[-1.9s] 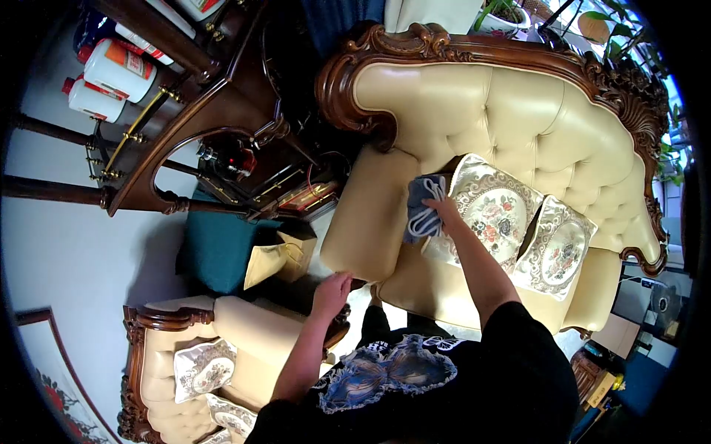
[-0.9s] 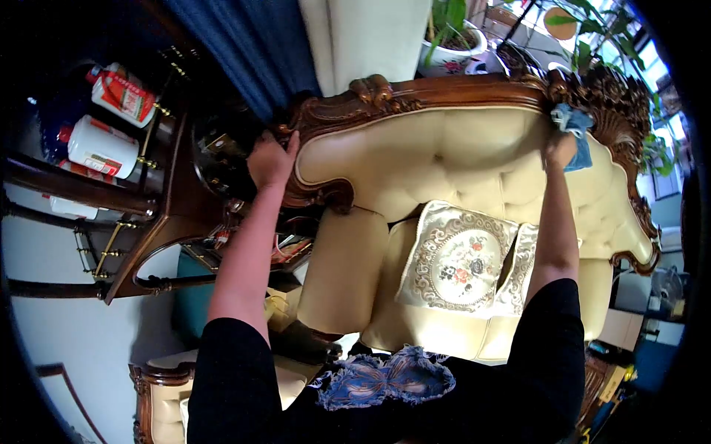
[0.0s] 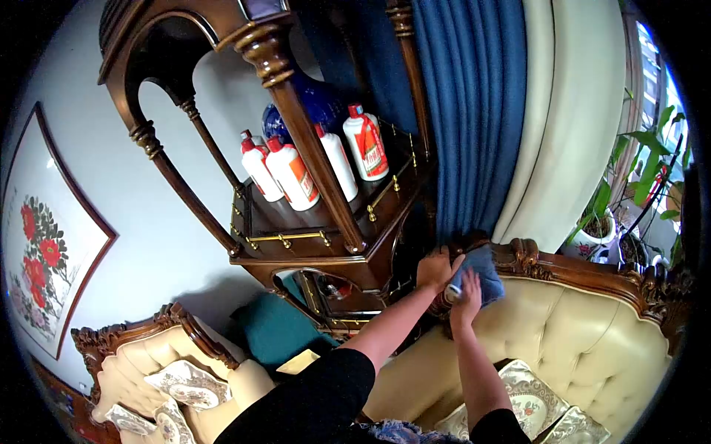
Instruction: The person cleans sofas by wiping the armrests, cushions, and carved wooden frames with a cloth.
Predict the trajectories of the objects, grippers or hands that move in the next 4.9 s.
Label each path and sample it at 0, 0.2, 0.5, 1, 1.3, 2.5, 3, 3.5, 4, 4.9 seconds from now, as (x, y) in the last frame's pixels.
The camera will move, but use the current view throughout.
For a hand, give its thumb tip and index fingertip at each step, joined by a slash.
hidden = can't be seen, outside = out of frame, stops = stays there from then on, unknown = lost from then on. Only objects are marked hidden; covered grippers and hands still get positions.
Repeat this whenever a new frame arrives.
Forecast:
blue cleaning cloth: (478, 275) (477, 277) (525, 289) (497, 285) (476, 282) (518, 293) (619, 311) (560, 283) (547, 284) (514, 274)
right hand: (461, 288)/(465, 274) (471, 298)/(465, 281) (513, 294)/(510, 283) (484, 292)/(488, 276) (467, 301)/(459, 283) (506, 289)/(503, 280) (605, 319)/(613, 303) (549, 279)/(555, 270) (530, 283)/(532, 271) (518, 277)/(527, 259)

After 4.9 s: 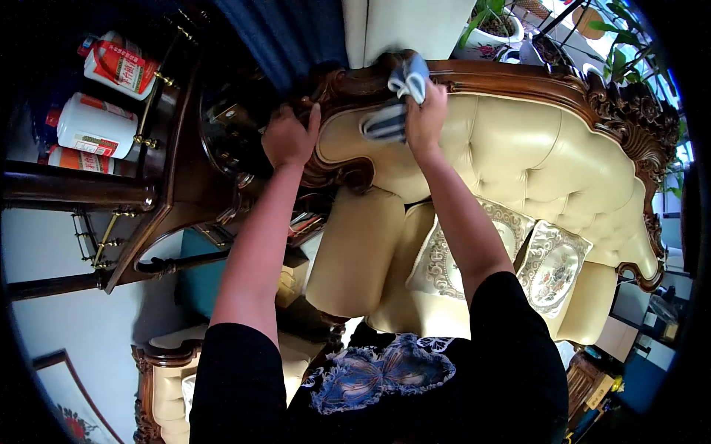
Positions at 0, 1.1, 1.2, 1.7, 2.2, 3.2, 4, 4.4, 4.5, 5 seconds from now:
blue cleaning cloth: (398, 98) (371, 108) (422, 112) (390, 131) (389, 191) (522, 184) (465, 174) (440, 280) (455, 300) (467, 328)
left hand: (316, 108)/(289, 116) (314, 106)/(290, 117) (315, 105)/(290, 113) (319, 106)/(292, 113) (321, 105)/(291, 108) (316, 106)/(284, 111) (324, 109)/(295, 112) (313, 127)/(288, 111) (308, 159)/(278, 128) (314, 331)/(308, 320)
right hand: (406, 99)/(409, 73) (369, 132)/(354, 114) (407, 125)/(394, 110) (377, 150)/(376, 122) (378, 200)/(373, 185) (501, 181)/(528, 174) (451, 179)/(466, 161) (460, 278)/(460, 274) (469, 305)/(470, 303) (471, 338)/(470, 341)

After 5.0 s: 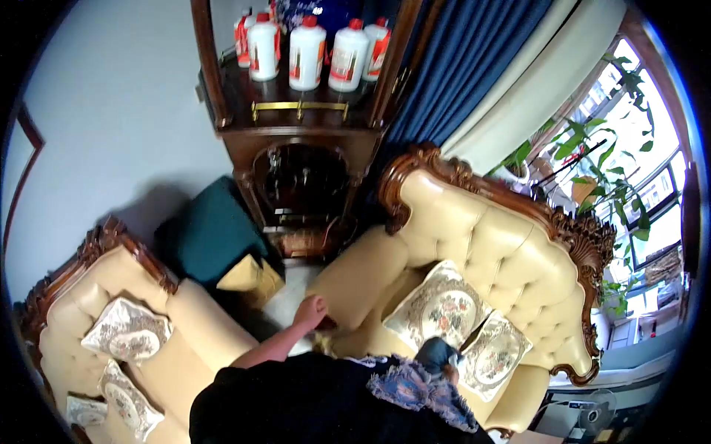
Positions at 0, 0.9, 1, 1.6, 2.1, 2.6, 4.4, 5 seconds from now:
blue cleaning cloth: (437, 355) (412, 359) (414, 360) (411, 335) (405, 311) (407, 330) hidden (418, 384)
left hand: (327, 307)/(323, 298) (286, 337)/(286, 332) (288, 337)/(290, 331) (271, 203)/(276, 192) outside outside unknown
right hand: (439, 364)/(437, 367) (422, 363)/(423, 361) (423, 366)/(424, 365) (418, 345)/(417, 349) (409, 324)/(407, 328) (408, 333)/(407, 335) unknown

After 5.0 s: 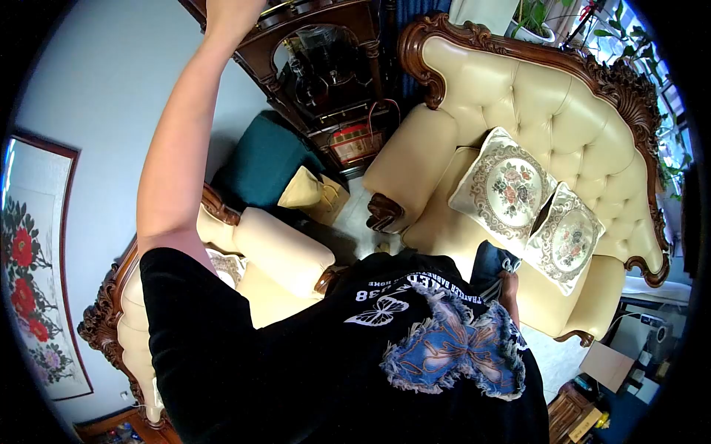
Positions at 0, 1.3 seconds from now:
blue cleaning cloth: (493, 269) (470, 237)
left hand: outside (308, 185)/(310, 183)
right hand: (500, 274)/(502, 274) (480, 245)/(480, 246)

